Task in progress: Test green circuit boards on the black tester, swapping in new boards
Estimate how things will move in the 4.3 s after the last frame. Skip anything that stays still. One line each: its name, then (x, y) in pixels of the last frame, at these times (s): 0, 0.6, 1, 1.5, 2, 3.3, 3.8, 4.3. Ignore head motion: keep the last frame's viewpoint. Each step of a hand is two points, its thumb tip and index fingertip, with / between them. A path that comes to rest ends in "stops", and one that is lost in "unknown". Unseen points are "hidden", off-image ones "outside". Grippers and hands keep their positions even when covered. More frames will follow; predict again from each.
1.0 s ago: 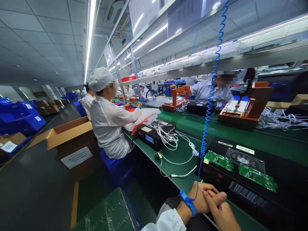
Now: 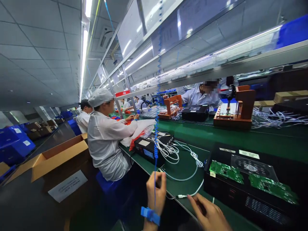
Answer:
short gray adapter cable with yellowish plug: (167, 195) (156, 179) (155, 176) (161, 178) (160, 166) (162, 194) stops
left hand: (167, 175)/(169, 179) (158, 171)/(159, 173) (161, 174)/(159, 174) (163, 174)/(161, 171) (161, 172)/(159, 170) outside outside outside

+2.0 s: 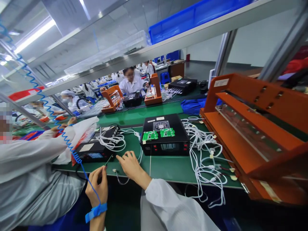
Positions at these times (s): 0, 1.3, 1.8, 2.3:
short gray adapter cable with yellowish plug: (109, 162) (115, 185) stops
left hand: (107, 168)/(106, 167) (162, 228)/(152, 210) (117, 230)/(116, 221) outside
right hand: (119, 163)/(117, 157) outside outside outside

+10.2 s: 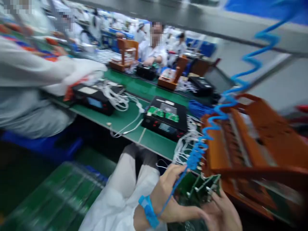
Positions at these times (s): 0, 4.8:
right hand: (212, 191)/(212, 181) outside

